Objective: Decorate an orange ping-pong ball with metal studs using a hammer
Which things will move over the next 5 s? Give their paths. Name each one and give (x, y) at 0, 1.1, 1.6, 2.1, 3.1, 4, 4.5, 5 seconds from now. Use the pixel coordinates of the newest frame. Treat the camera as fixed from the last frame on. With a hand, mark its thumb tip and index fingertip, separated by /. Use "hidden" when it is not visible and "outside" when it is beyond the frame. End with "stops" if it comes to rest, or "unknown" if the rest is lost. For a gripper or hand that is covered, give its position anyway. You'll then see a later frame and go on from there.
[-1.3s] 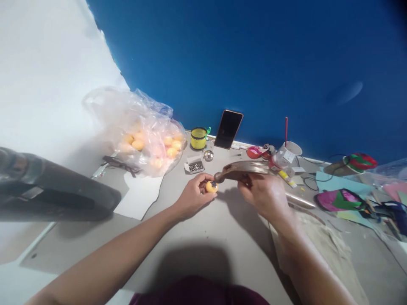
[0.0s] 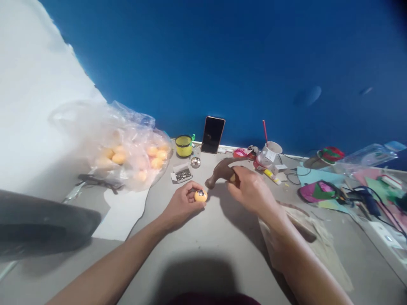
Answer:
orange ping-pong ball with metal studs: (200, 196) (201, 193) (202, 198) (199, 195) (199, 188) stops
claw hammer with wooden handle: (258, 191) (274, 203) (263, 197) stops
left hand: (206, 206)/(203, 192) (205, 195)/(205, 191) (208, 199)/(208, 199) (202, 192)/(203, 187) (197, 186)/(197, 181) (198, 186)/(197, 180) (199, 187)/(197, 180) (198, 185)/(201, 183)
right hand: (233, 184)/(231, 183) (229, 172)/(229, 168) (211, 166)/(211, 170) (209, 175)/(208, 180) (195, 198)/(195, 189) (195, 197)/(197, 188) (195, 196)/(195, 188) (193, 198)/(194, 192)

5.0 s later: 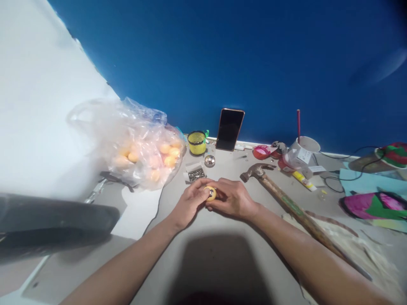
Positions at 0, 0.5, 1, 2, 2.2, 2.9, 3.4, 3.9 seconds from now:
orange ping-pong ball with metal studs: (211, 193) (212, 187) (210, 188) (210, 187) (211, 187) (215, 206) stops
left hand: (211, 190)/(215, 186) (206, 187)/(213, 180) (207, 186)/(214, 181) (209, 187)/(213, 187) (210, 187)/(214, 190) (223, 212)/(222, 209) (223, 215)/(222, 212) (223, 213)/(224, 209)
right hand: (207, 202)/(207, 196) (208, 196)/(203, 188) (216, 185)/(211, 203) (210, 192)/(204, 182) (210, 194)/(203, 185) (203, 175)/(200, 178) (200, 175)/(198, 177) (197, 170)/(195, 172)

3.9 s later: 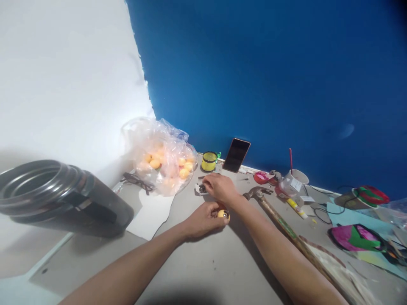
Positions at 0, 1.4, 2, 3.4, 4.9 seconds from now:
orange ping-pong ball with metal studs: (223, 215) (222, 203) (223, 207) stops
small metal stud: hidden (237, 204) (230, 209) stops
left hand: (231, 222)/(231, 220) (225, 210)/(224, 199) (230, 216)/(224, 203) (233, 220)/(223, 206) (231, 217)/(224, 204)
right hand: (208, 183)/(206, 185) (238, 203)/(237, 205) (232, 211)/(231, 212) stops

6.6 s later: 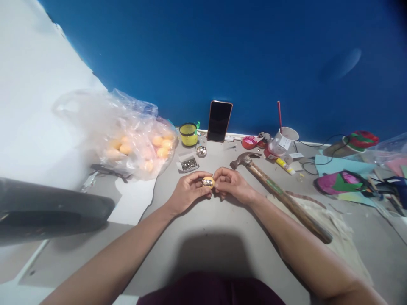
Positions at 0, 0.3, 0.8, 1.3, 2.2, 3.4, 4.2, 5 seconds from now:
orange ping-pong ball with metal studs: (208, 183) (208, 184) (210, 183) (210, 185) (200, 179) (206, 184) (206, 186) (207, 188)
claw hammer with wooden handle: (274, 188) (274, 188) (274, 188) (274, 188) (271, 179) (269, 179) (261, 185) (268, 190)
left hand: (213, 189)/(211, 179) (210, 185)/(210, 173) (211, 185)/(211, 176) (214, 187)/(211, 177) (207, 186)/(202, 172) (213, 193)/(210, 182) (212, 196)/(213, 182) (213, 198)/(213, 184)
right hand: (212, 186)/(215, 181) (207, 195)/(206, 179) (208, 191)/(213, 193) (207, 193)/(208, 185) (246, 162)/(249, 157) (237, 170)/(232, 172) (235, 173)/(230, 171) (234, 173)/(229, 173)

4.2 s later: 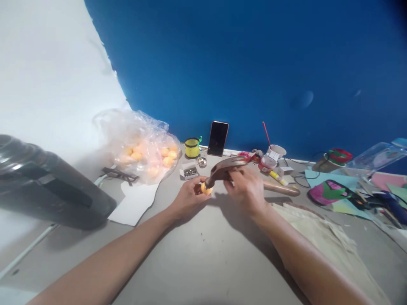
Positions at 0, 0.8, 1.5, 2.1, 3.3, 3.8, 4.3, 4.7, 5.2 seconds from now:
claw hammer with wooden handle: (253, 178) (259, 181) (261, 176) (263, 183) (273, 196) (270, 193) (274, 195) stops
left hand: (212, 197)/(213, 186) (212, 198)/(213, 187) (214, 196)/(213, 184) (214, 194)/(215, 183) (215, 195)/(211, 182) (212, 197)/(210, 186) (215, 194)/(210, 180) (215, 195)/(212, 178) (212, 188)/(212, 180)
right hand: (232, 173)/(228, 173) (231, 173)/(227, 175) (235, 171)/(232, 169) (233, 172)/(230, 172) (240, 178)/(239, 174) (239, 180)/(240, 177) (212, 194)/(211, 181) (213, 194)/(208, 186) (212, 195)/(205, 185)

